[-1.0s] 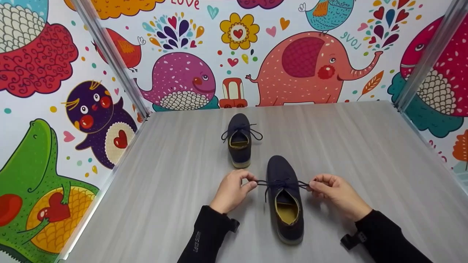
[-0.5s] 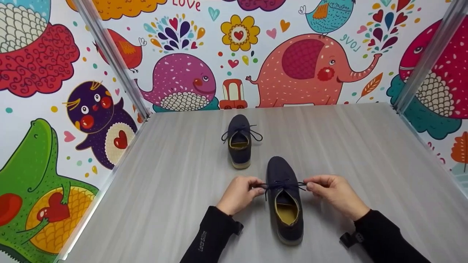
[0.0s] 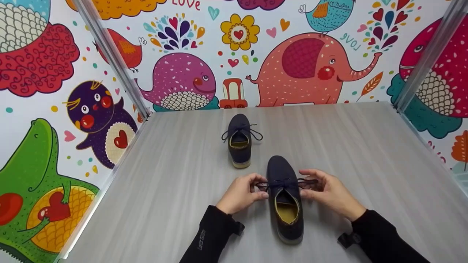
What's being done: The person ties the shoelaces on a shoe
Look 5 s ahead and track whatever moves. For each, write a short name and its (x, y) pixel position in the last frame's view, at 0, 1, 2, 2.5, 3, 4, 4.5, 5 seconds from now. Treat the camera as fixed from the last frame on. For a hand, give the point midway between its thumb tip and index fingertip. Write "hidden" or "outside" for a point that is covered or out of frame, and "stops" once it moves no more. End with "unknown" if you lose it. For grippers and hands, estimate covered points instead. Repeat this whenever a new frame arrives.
left hand: (267, 193) (269, 187) (272, 188) (260, 189) (265, 184) (259, 181) stops
right hand: (300, 185) (311, 193) (304, 188) (303, 189) (305, 189) (312, 183) stops

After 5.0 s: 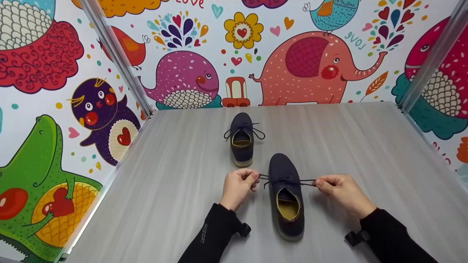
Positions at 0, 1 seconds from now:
navy lace-up shoe with yellow lining: (286, 197) (284, 179)
left hand: (260, 178) (258, 161)
right hand: (313, 186) (311, 170)

